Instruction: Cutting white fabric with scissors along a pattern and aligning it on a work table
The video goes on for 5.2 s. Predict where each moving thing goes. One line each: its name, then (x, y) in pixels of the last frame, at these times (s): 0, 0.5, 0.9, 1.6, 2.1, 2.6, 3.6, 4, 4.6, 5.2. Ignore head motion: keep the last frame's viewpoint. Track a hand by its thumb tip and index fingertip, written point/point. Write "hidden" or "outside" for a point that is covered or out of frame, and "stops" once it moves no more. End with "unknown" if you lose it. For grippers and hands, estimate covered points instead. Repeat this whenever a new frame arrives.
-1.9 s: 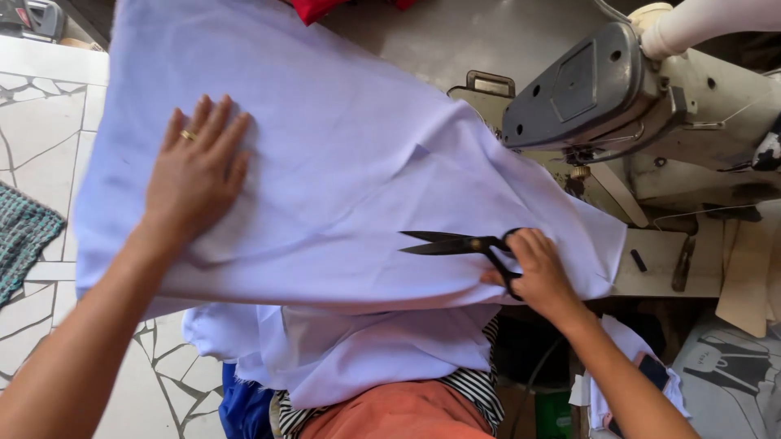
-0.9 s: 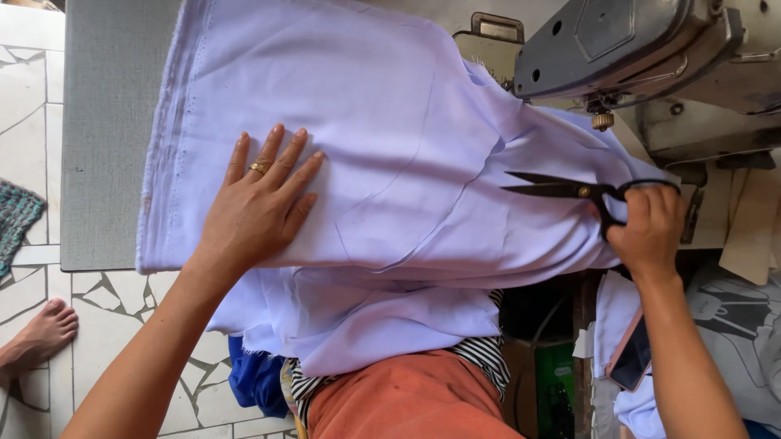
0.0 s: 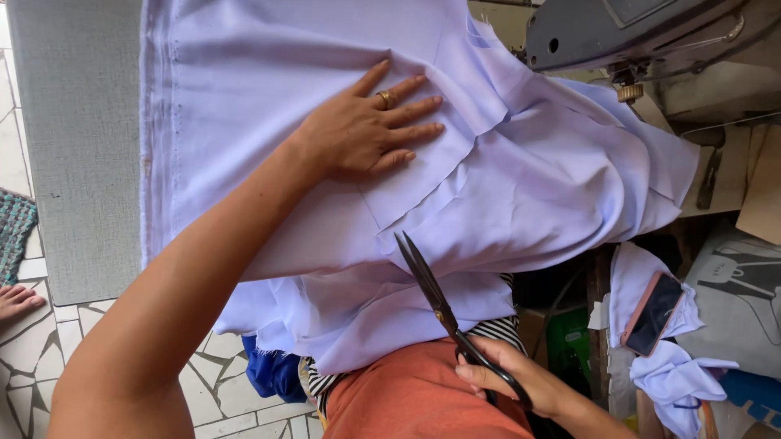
black tailor's scissors: (444, 317) (424, 302) (418, 304) (401, 278) (395, 263) (389, 256) (472, 256) (525, 148) (481, 164) (70, 33)
large white fabric sheet: (366, 159) (350, 146) (350, 146) (350, 146) (350, 146) (347, 146) (343, 169) (340, 167) (308, 193) (260, 214)
left hand: (415, 158)/(447, 129) (413, 150)/(444, 121) (405, 137)/(431, 114) (390, 88)/(421, 80) (366, 50)/(416, 72) (368, 51)/(377, 66) (290, 214)/(314, 171) (162, 186)/(99, 133) (158, 124)/(139, 68) (105, 142)/(104, 147)
right hand: (456, 367)/(470, 375) (428, 355)/(452, 358) (415, 359)/(438, 363) (396, 336)/(418, 342) (387, 318)/(410, 325) (384, 311)/(408, 319) (479, 309)/(491, 295) (551, 169)/(563, 155) (501, 211)/(523, 193) (210, 100)/(194, 70)

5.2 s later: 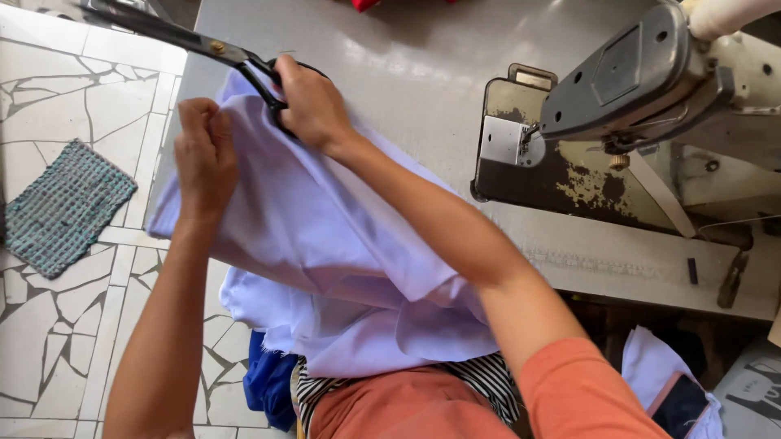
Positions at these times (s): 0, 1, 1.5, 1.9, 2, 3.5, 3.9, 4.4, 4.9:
black tailor's scissors: (220, 50) (471, 37) (504, 216) (585, 242) (588, 243) (562, 222) (554, 222) (542, 221) (574, 236)
large white fabric sheet: (299, 207) (326, 135) (337, 139) (351, 140) (347, 167) stops
left hand: (216, 114)/(214, 118) (127, 11)/(129, 16) (291, 145)/(299, 126) (476, 278)/(486, 232) (474, 288)/(485, 241) (485, 296)/(500, 253) (483, 293)/(497, 252) (479, 286)/(493, 253) (474, 286)/(493, 252)
right hand: (289, 109)/(285, 87) (524, 37)/(502, 32) (516, 261)/(536, 253) (610, 284)/(634, 274) (620, 284)/(655, 267) (598, 248)/(626, 220) (590, 246)/(618, 221) (577, 245)/(604, 219) (607, 264)/(628, 241)

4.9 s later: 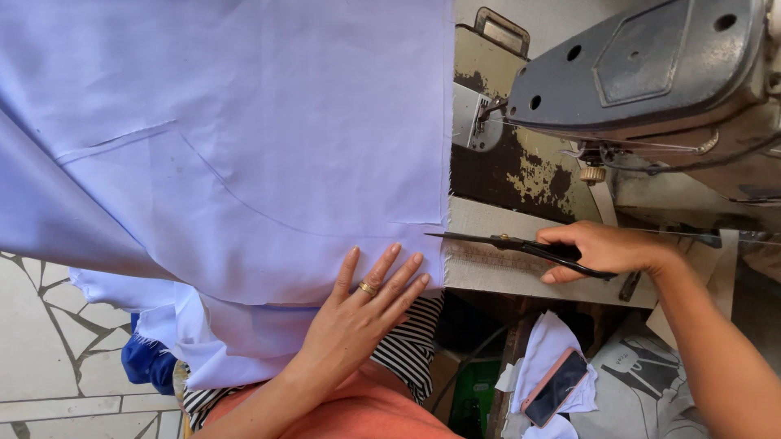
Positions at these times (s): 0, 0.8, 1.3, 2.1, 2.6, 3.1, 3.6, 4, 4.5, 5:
black tailor's scissors: (512, 244) (492, 238) (482, 238) (457, 243) (437, 245) (415, 248) (407, 250) (403, 250) (385, 254) (362, 255)
left hand: (401, 311)/(427, 275) (390, 308)/(427, 276) (386, 309)/(423, 277) (388, 307)/(423, 279) (386, 309)/(421, 280) (381, 304)/(417, 279) (251, 285)/(268, 262) (201, 228)/(172, 208) (215, 230)/(177, 192) (213, 227)/(175, 189)
right hand: (541, 281)/(566, 258) (523, 272)/(553, 250) (513, 275)/(545, 253) (487, 279)/(518, 260) (467, 283)/(500, 265) (446, 286)/(469, 277) (433, 298)/(463, 285) (430, 295)/(458, 284) (407, 302)/(431, 297) (377, 306)/(413, 301)

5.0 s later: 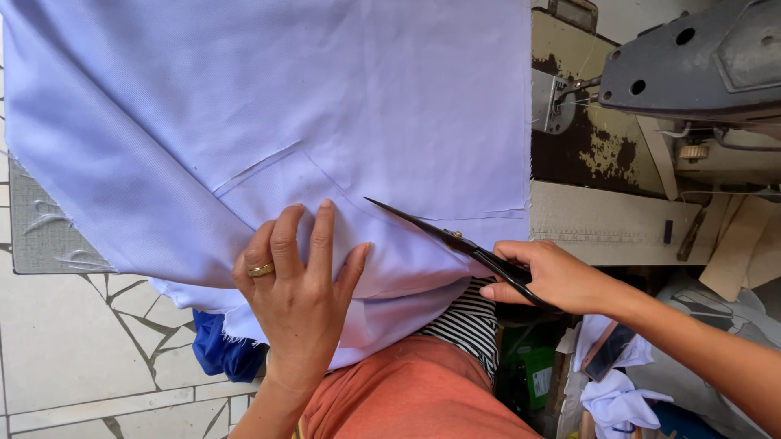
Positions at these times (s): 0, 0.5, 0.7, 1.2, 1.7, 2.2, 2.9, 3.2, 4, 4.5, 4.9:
black tailor's scissors: (460, 244) (443, 243) (437, 245) (424, 241) (409, 234) (393, 220) (429, 144) (425, 106) (415, 91) (509, 220) (655, 232)
curved white fabric cutout: hidden hidden hidden hidden hidden hidden hidden hidden hidden (401, 260) (429, 258)
left hand: (367, 238)/(324, 207) (364, 237)/(324, 205) (363, 237)/(323, 205) (361, 236)/(321, 205) (357, 236)/(319, 204) (353, 236)/(317, 201) (354, 242)/(323, 209) (356, 240)/(321, 206) (357, 239)/(325, 206) (366, 244)/(335, 217) (385, 259)/(377, 263)
right hand: (483, 290)/(517, 282) (463, 299)/(496, 290) (457, 300)/(486, 297) (442, 302)/(469, 297) (423, 302)/(449, 295) (406, 287)/(437, 285) (476, 192)/(505, 176) (486, 136)/(508, 118) (484, 98)/(503, 89) (566, 255)/(588, 247) (634, 259)/(645, 274)

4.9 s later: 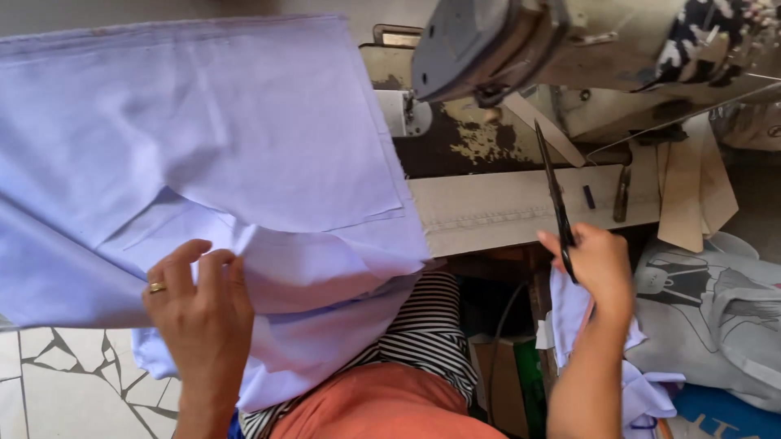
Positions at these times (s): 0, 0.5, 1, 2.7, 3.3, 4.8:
black tailor's scissors: (559, 205) (544, 151) (550, 156) stops
large white fabric sheet: (207, 159) (207, 159) (207, 159) outside outside outside
curved white fabric cutout: (287, 254) (405, 329) (657, 416) (413, 324) (427, 245) (365, 159)
left hand: (234, 256)/(228, 260) (381, 332)/(376, 335) (333, 361)/(322, 306) outside (375, 237)/(365, 225) (326, 179)/(331, 160)
right hand: (539, 234)/(560, 248) (550, 200)/(565, 189) outside/(429, 319) (407, 332)/(391, 317) (500, 223)/(505, 219) (433, 188)/(448, 169)

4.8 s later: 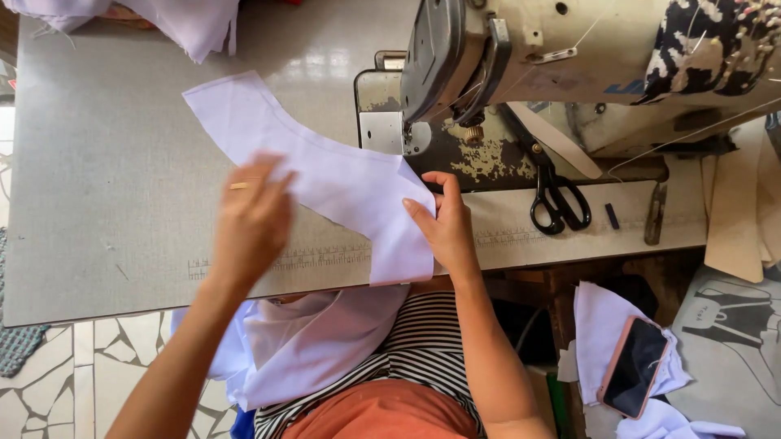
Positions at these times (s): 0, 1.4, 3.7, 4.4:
curved white fabric cutout: (336, 177) (322, 189) (336, 185) (309, 152)
left hand: (295, 198)/(299, 179) (358, 174)/(373, 159) (363, 172)/(369, 155) (253, 117)/(246, 113)
right hand: (405, 202)/(423, 183) (419, 330)/(421, 285) outside (475, 280)/(498, 281)

